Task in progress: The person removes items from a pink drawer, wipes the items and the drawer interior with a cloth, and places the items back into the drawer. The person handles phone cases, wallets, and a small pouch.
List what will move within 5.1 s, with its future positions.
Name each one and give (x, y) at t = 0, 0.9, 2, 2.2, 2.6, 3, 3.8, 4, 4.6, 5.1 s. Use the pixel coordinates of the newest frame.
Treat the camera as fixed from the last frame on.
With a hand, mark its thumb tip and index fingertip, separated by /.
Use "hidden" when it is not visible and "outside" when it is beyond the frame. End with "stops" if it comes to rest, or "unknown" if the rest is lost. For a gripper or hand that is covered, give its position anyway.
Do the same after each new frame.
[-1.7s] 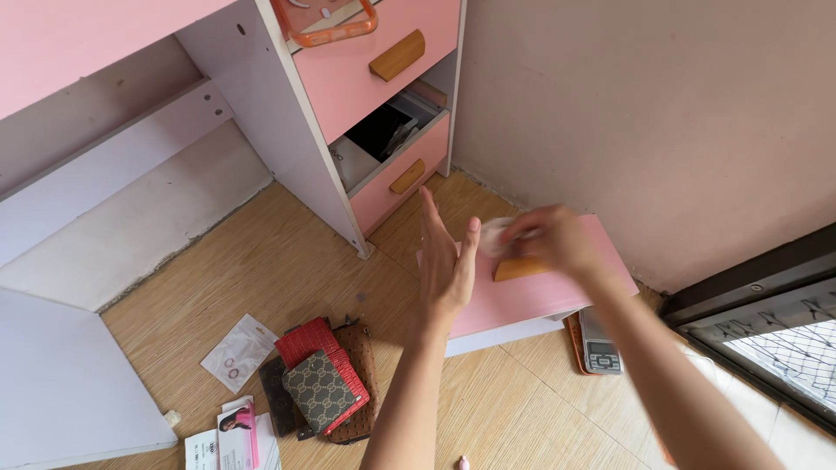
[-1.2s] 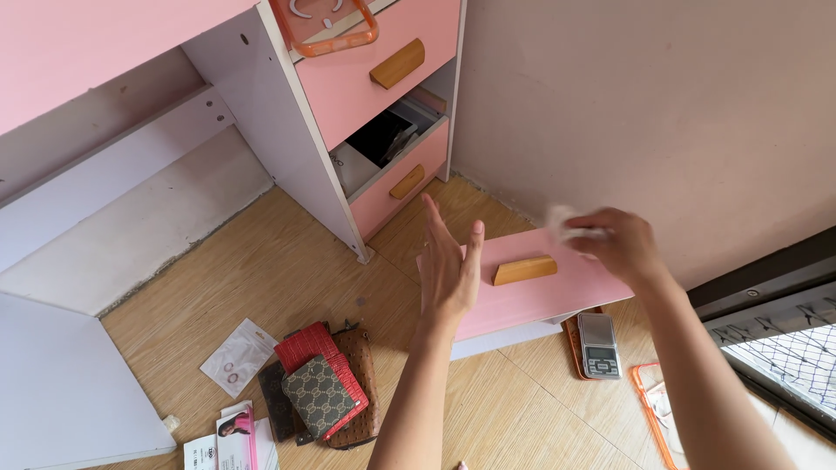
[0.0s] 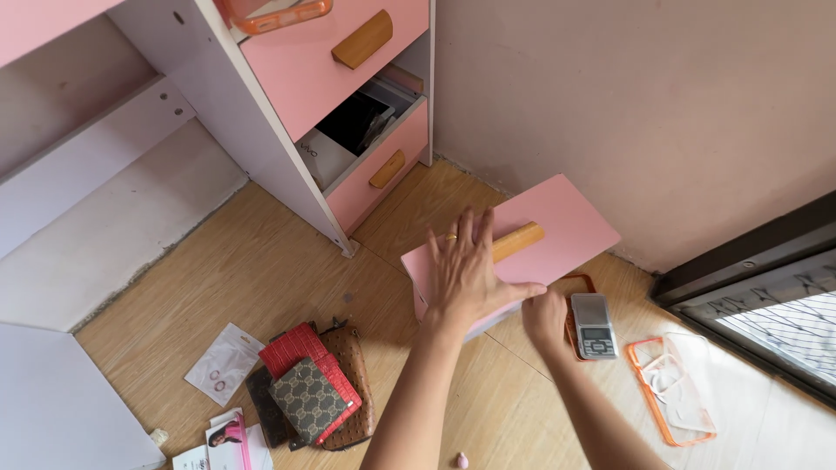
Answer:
pink-fronted drawer with wooden handle: (511, 257) (515, 255) (488, 243) (491, 244) (489, 237) (491, 236) (493, 240) (492, 234) (457, 246) (461, 275)
crumpled white cloth: (508, 332) (480, 352) (456, 361) (538, 268) (512, 275) (499, 287) (462, 322) (455, 328) (496, 346) (576, 260)
left hand: (543, 296)/(484, 204) (550, 303)/(493, 199) (512, 260)/(455, 176) (521, 265)/(462, 176) (520, 259)/(456, 175) (516, 252)/(457, 180) (516, 262)/(462, 183) (516, 262)/(460, 183) (493, 231)/(397, 190) (462, 318)/(425, 329)
right hand: (514, 304)/(517, 298) (467, 375)/(455, 352) (493, 372)/(476, 348) (515, 280)/(509, 263) (521, 271)/(516, 264) (518, 246)/(499, 229) (488, 305)/(488, 288) (476, 347)/(454, 335) (454, 339)/(468, 326) (546, 295)/(537, 293)

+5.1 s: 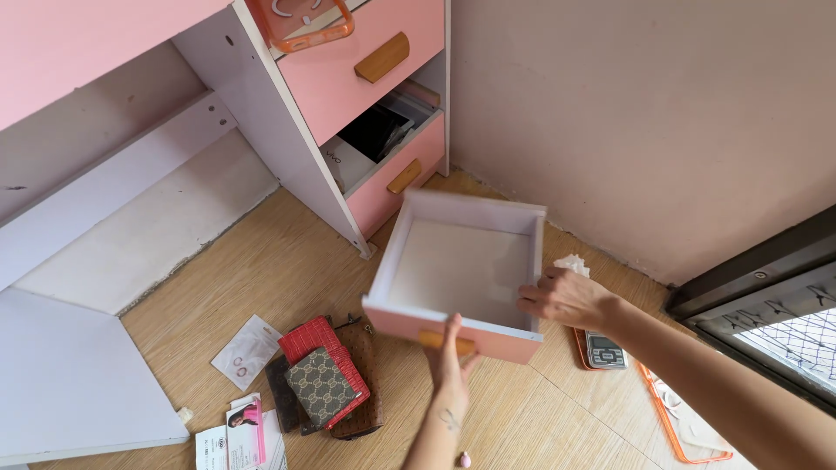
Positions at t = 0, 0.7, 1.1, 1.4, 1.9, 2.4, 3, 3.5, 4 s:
pink-fronted drawer with wooden handle: (460, 277) (489, 287) stops
crumpled white cloth: (571, 268) (557, 290) (484, 333) (485, 342) (524, 291) (453, 252) (435, 244) hidden hidden
left hand: (458, 316)/(426, 329) (523, 346)/(507, 345) (479, 336)/(483, 325) (477, 347)/(482, 350) (429, 309)/(405, 279) (438, 328)/(423, 301) (433, 328)/(421, 303) (426, 325)/(415, 298) (426, 324)/(417, 298)
right hand: (542, 301)/(532, 298) (540, 265)/(536, 263) (502, 326)/(493, 305) (500, 338)/(499, 314) (530, 271)/(529, 258) (458, 276)/(452, 257) (442, 261)/(432, 254) (447, 293)/(433, 291) (519, 308)/(517, 307)

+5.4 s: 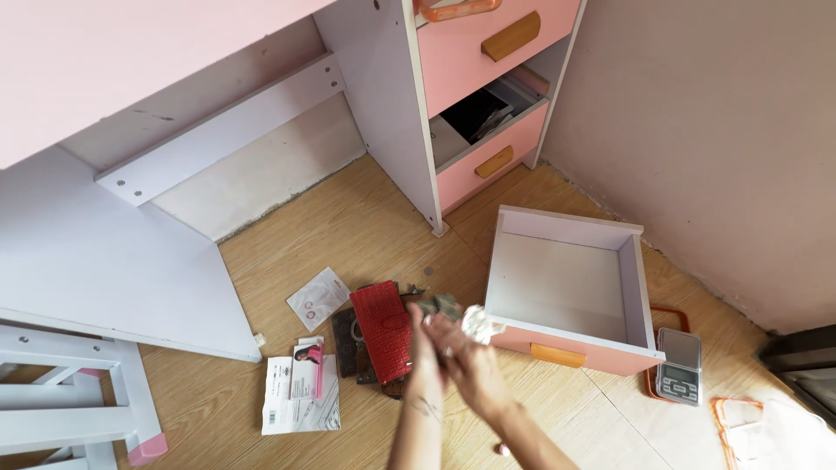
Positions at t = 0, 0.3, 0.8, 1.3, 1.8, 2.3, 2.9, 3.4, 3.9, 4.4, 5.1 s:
crumpled white cloth: (479, 325) (505, 404) (527, 361) (494, 317) (580, 435) stops
brown monogram card wallet: (440, 311) (423, 312) (495, 345) (468, 330) (505, 283) (562, 287) (561, 296) (593, 295) (584, 287) stops
left hand: (408, 306)/(445, 305) (392, 293)/(410, 322) (498, 307)/(501, 314) (427, 296)/(489, 288) (485, 259)/(487, 269) (562, 283)/(558, 286) (553, 283)/(509, 271) (524, 292)/(538, 275) (528, 268)/(530, 275) (525, 273)/(523, 263) (534, 280)/(538, 264)
right hand: (449, 351)/(430, 324) (509, 388)/(500, 402) (507, 356)/(518, 331) (492, 333)/(476, 306) (525, 330)/(536, 284) (578, 293)/(579, 277) (591, 292)/(592, 310) (657, 283)/(636, 278) (619, 291)/(604, 290) (636, 280)/(627, 264) (621, 306)/(629, 258)

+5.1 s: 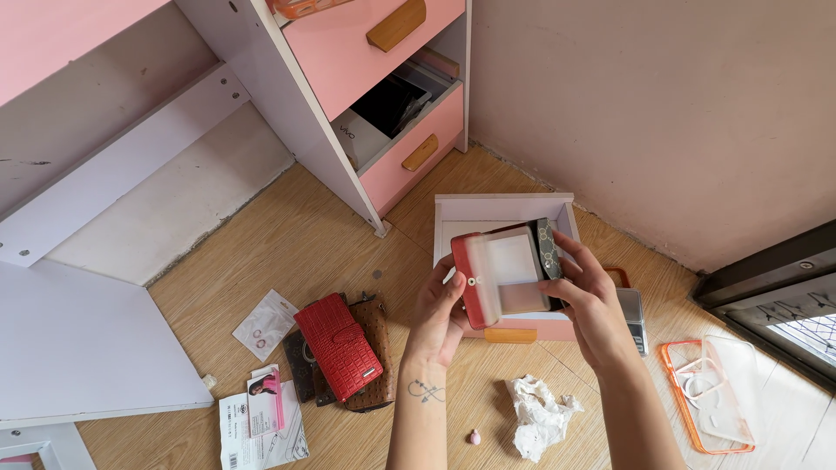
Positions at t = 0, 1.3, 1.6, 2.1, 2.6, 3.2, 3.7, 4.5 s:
left hand: (458, 277)/(466, 257) (506, 279)/(477, 243) (467, 276)/(468, 248) (483, 291)/(480, 270) (482, 268)/(478, 259) (484, 271)/(475, 246) (466, 276)/(475, 239) (517, 281)/(496, 242)
right hand: (548, 286)/(552, 234) (514, 297)/(546, 229) (571, 266)/(565, 235) (547, 273)/(561, 234) (523, 293)/(553, 228) (518, 286)/(548, 225) (535, 273)/(552, 229) (517, 302)/(544, 235)

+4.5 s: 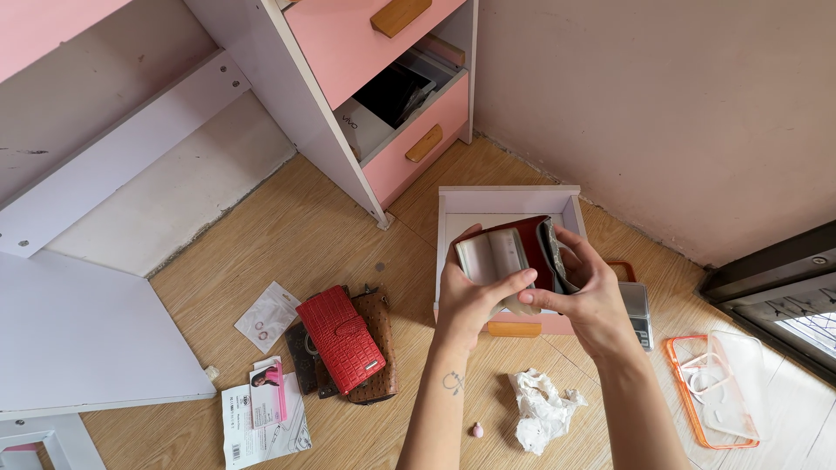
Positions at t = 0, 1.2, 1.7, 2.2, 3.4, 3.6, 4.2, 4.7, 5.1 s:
brown monogram card wallet: (512, 264) (516, 266) (510, 267) (499, 267) (509, 269) (506, 271) (485, 270) (444, 268) (468, 250)
left hand: (525, 278)/(503, 238) (496, 275)/(484, 233) (514, 275)/(485, 230) (503, 273)/(479, 232) (445, 252)/(470, 255) (482, 270)/(475, 246) (488, 257)/(485, 265) (445, 264)/(442, 265) (457, 250)/(419, 241)
right hand: (525, 300)/(552, 231) (548, 267)/(558, 234) (524, 297)/(553, 228) (507, 299)/(535, 228) (557, 258)/(555, 249) (543, 264)/(549, 255) (509, 276)/(506, 260) (475, 280)/(488, 253) (489, 257)/(489, 261)

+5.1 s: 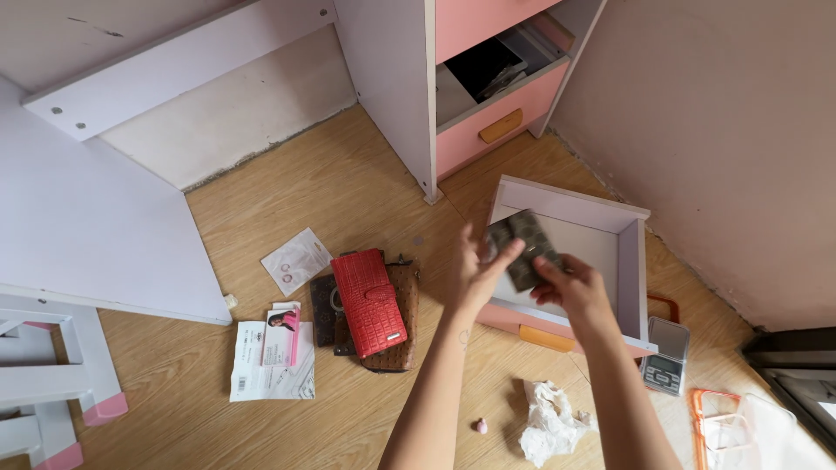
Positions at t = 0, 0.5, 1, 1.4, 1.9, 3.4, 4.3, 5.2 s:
crumpled white cloth: (551, 423) (551, 423) (551, 423) (551, 423) (562, 345) (398, 375) (564, 316) (679, 350)
brown monogram card wallet: (525, 249) (513, 228) (518, 241) (518, 241) (518, 241) (518, 241) (518, 241) hidden
red crocodile-pattern wallet: (368, 303) (371, 301) (417, 271) (454, 277) (483, 283) (384, 275) (496, 286) (570, 265)
left hand: (514, 247)/(471, 227) (382, 290)/(349, 295) (387, 246)/(402, 249) (418, 245)/(441, 243) (428, 240)/(483, 236) (333, 251)/(394, 242) (495, 263)/(465, 245) (467, 254)/(478, 246)
right hand: (542, 262)/(537, 266) (515, 256)/(530, 248) (436, 298)/(456, 245) (533, 420)/(543, 389) (576, 356)/(573, 326) (402, 362)/(384, 324) (585, 259)/(549, 267) (694, 290)/(654, 270)

